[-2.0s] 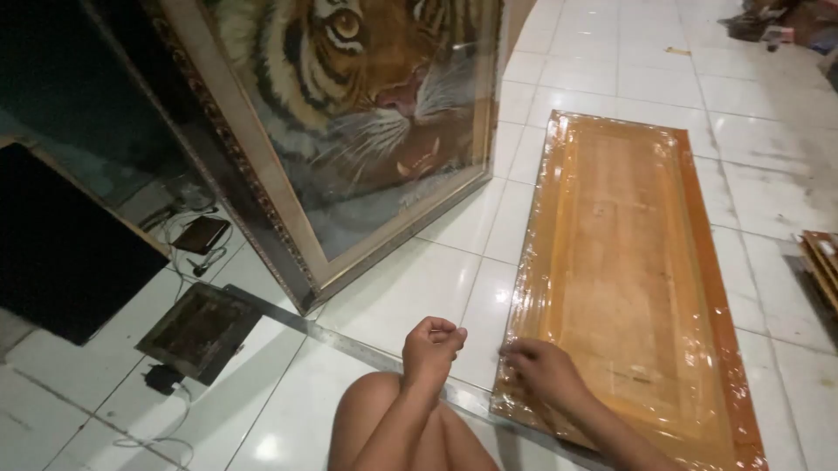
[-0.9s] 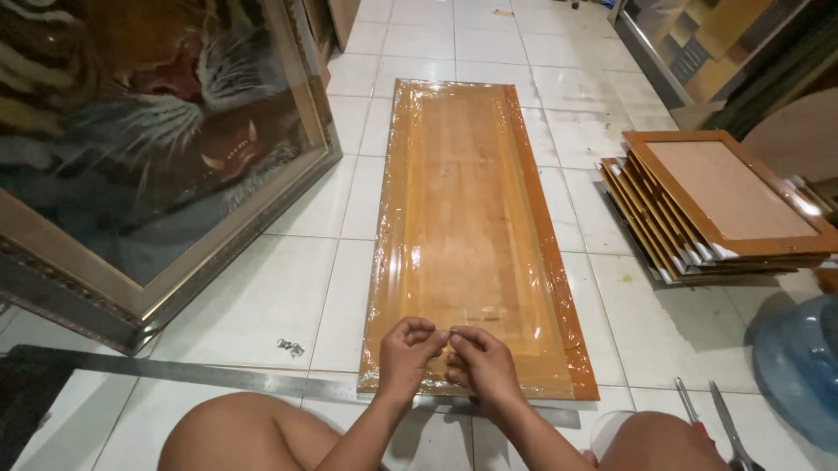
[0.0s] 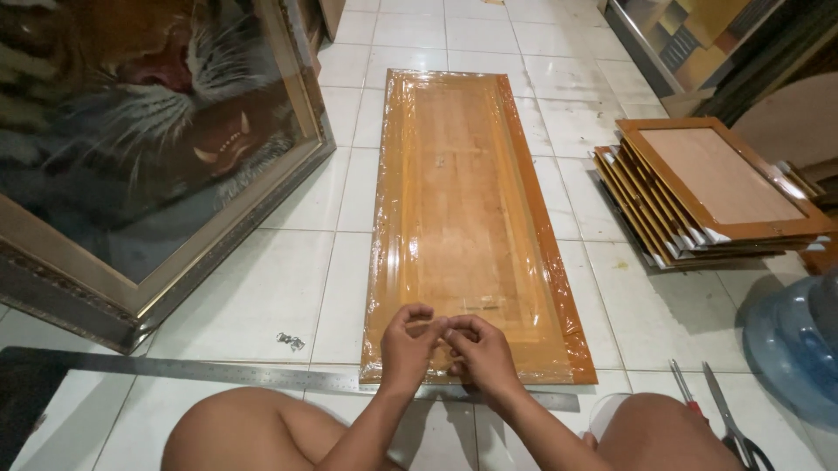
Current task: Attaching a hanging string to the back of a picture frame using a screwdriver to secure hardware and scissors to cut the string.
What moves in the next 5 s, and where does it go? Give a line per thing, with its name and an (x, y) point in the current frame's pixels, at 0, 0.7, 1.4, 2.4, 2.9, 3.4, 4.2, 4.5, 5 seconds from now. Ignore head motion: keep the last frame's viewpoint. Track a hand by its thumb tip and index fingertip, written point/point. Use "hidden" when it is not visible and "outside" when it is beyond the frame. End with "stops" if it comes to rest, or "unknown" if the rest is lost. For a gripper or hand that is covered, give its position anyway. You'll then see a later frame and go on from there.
long plastic-wrapped wooden picture frame: (461, 204) (461, 204) (461, 204) (465, 211) (440, 183) stops
red-handled screwdriver: (691, 404) (706, 367) (720, 330) (610, 311) (539, 250) (375, 233) (372, 209) (367, 213) (355, 204)
small metal ring hanger with screw: (445, 324) hidden hidden (379, 308) (397, 245) (353, 222) (397, 245) stops
left hand: (444, 323)/(434, 315) (505, 353)/(506, 359) (518, 340)/(518, 336) (382, 315)/(380, 314) (395, 252)/(394, 250) (355, 227)/(355, 224) (393, 254)/(396, 251) (391, 254)/(396, 250) (393, 254)/(401, 254)
right hand: (448, 334)/(444, 329) (673, 368)/(676, 343) (674, 339)/(678, 331) (581, 323)/(585, 319) (546, 288)/(556, 274) (399, 263)/(397, 250) (435, 239)/(428, 228) (430, 241)/(425, 235) (420, 225)/(414, 224)

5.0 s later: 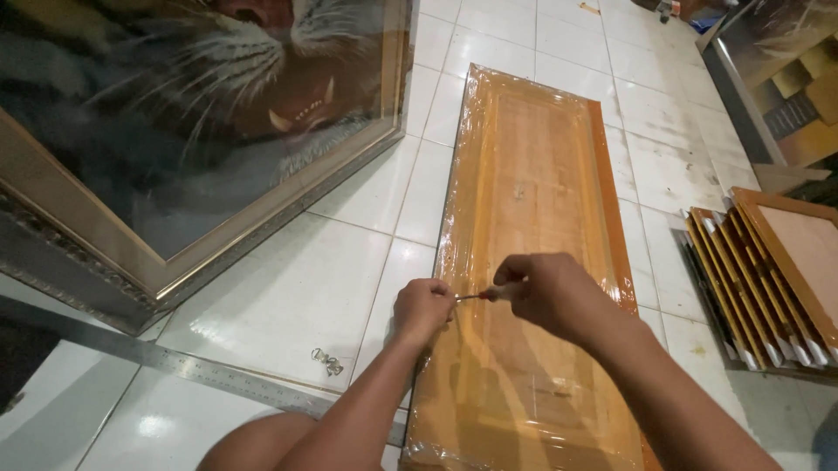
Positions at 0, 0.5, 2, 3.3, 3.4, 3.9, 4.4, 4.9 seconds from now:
red-handled screwdriver: (488, 294) (480, 284) (464, 289) (465, 294) (464, 288) (475, 291) (474, 285) (472, 282)
left hand: (447, 303)/(454, 303) (455, 302)/(453, 308) (453, 349)/(438, 302) (462, 358)/(441, 316) (461, 358)/(441, 316) (461, 360)/(445, 317) (459, 366)/(449, 319) (468, 370)/(457, 324)
right hand: (513, 299)/(501, 292) (488, 277)/(483, 269) (489, 280)/(481, 273) (485, 281)/(467, 277) (484, 272)/(474, 277) (499, 277)/(476, 282) (490, 270)/(514, 270) (485, 258)/(500, 270)

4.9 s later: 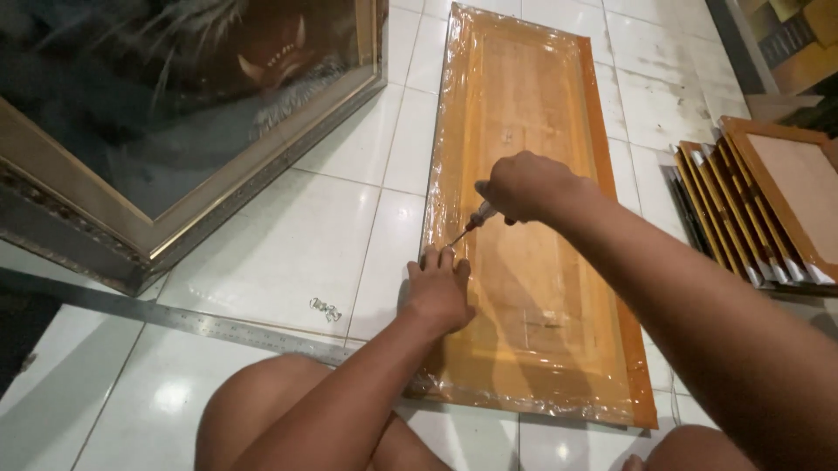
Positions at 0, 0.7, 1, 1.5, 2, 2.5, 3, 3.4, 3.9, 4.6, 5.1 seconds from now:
left hand: (470, 309)/(459, 266) (462, 301)/(446, 260) (465, 302)/(443, 256) (462, 299)/(446, 258) (462, 301)/(447, 261) (464, 302)/(452, 263) stops
right hand: (487, 197)/(501, 209) (475, 184)/(484, 198) (495, 203)/(469, 217) (491, 205)/(483, 196) (471, 203)/(483, 209) (479, 217)/(475, 223) (507, 211)/(486, 212) (495, 204)/(501, 209) (487, 211)/(483, 217) (482, 205)/(472, 200) (505, 217)/(484, 231)

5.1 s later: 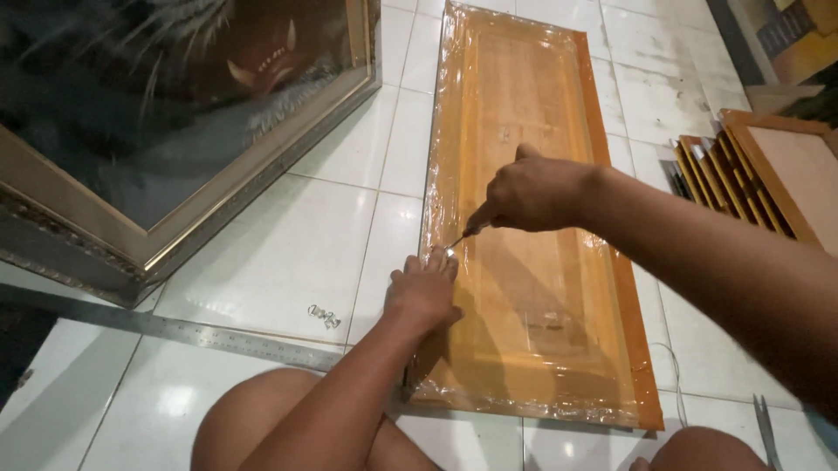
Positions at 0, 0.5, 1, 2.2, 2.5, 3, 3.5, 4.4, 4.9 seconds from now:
right hand: (498, 217)/(478, 231) (494, 217)/(465, 198) (466, 200)/(475, 213) (473, 221)/(473, 212) (490, 225)/(484, 195) (466, 222)/(471, 222) (465, 221)/(458, 217) (473, 214)/(489, 227) (473, 227)/(464, 219)

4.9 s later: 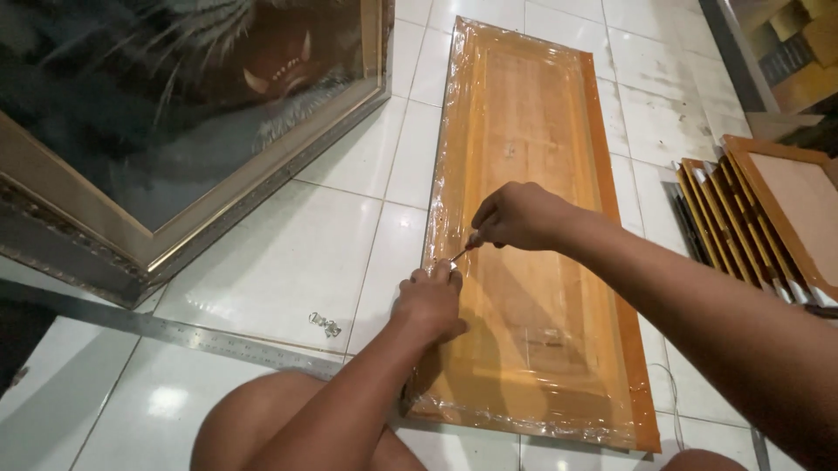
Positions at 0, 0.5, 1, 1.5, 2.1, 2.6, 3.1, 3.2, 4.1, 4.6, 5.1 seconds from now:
red-handled screwdriver: (473, 243) (475, 249) (481, 242) (467, 237) (467, 243) (470, 250) (472, 242) (469, 245) (472, 248) (465, 253) (483, 279)
left hand: (463, 323)/(454, 280) (466, 322)/(456, 274) (464, 321)/(457, 274) (468, 319)/(458, 268) (471, 324)/(459, 275) (468, 325)/(457, 276) (460, 330)/(452, 274) (461, 329)/(454, 273) (469, 328)/(455, 275) (460, 327)/(454, 281) (432, 343)/(418, 289)
right hand: (485, 238)/(476, 230) (489, 250)/(475, 253) (513, 240)/(490, 231) (468, 221)/(476, 227) (469, 240)/(471, 229) (486, 244)/(481, 251) (496, 234)/(472, 228) (489, 241)/(478, 248) (484, 239)/(480, 243) (480, 246)/(476, 252) (483, 283)/(490, 272)

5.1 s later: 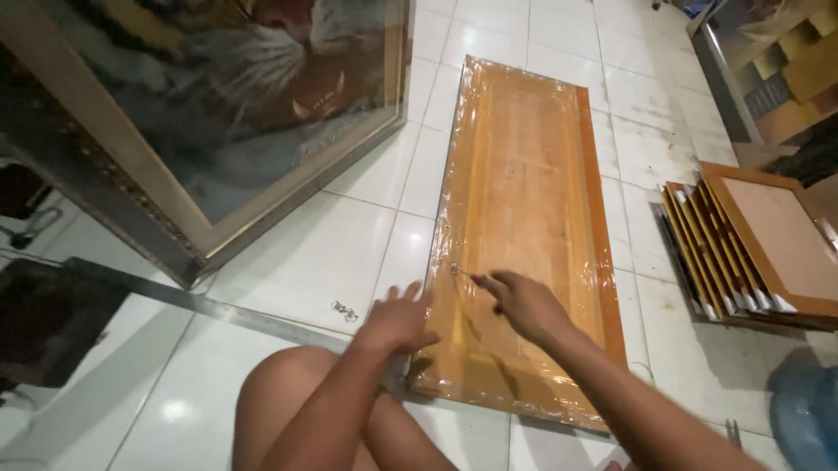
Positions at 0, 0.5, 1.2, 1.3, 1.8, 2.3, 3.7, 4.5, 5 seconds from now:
long plastic-wrapped wooden picture frame: (528, 212) (528, 212) (528, 212) (528, 212) (528, 212) (528, 212) (547, 233) (561, 240) (561, 240)
red-handled screwdriver: (482, 281) (757, 431) (499, 331) (439, 315) (345, 303) (347, 303) (651, 356) (585, 356) (583, 352)
left hand: (436, 338)/(425, 293) (332, 346)/(310, 343) (309, 346)/(317, 341) (324, 343)/(330, 336) (323, 318)/(333, 310) (326, 312)/(330, 315) (432, 299)/(432, 314) (528, 359)/(527, 348) (534, 361)/(532, 358)
right hand: (480, 283)/(488, 277) (707, 427)/(703, 401) (486, 345)/(484, 339) (431, 337)/(426, 327) (346, 327)/(345, 312) (350, 329)/(354, 322) (638, 368)/(618, 376) (564, 371)/(553, 360) (556, 365)/(553, 362)

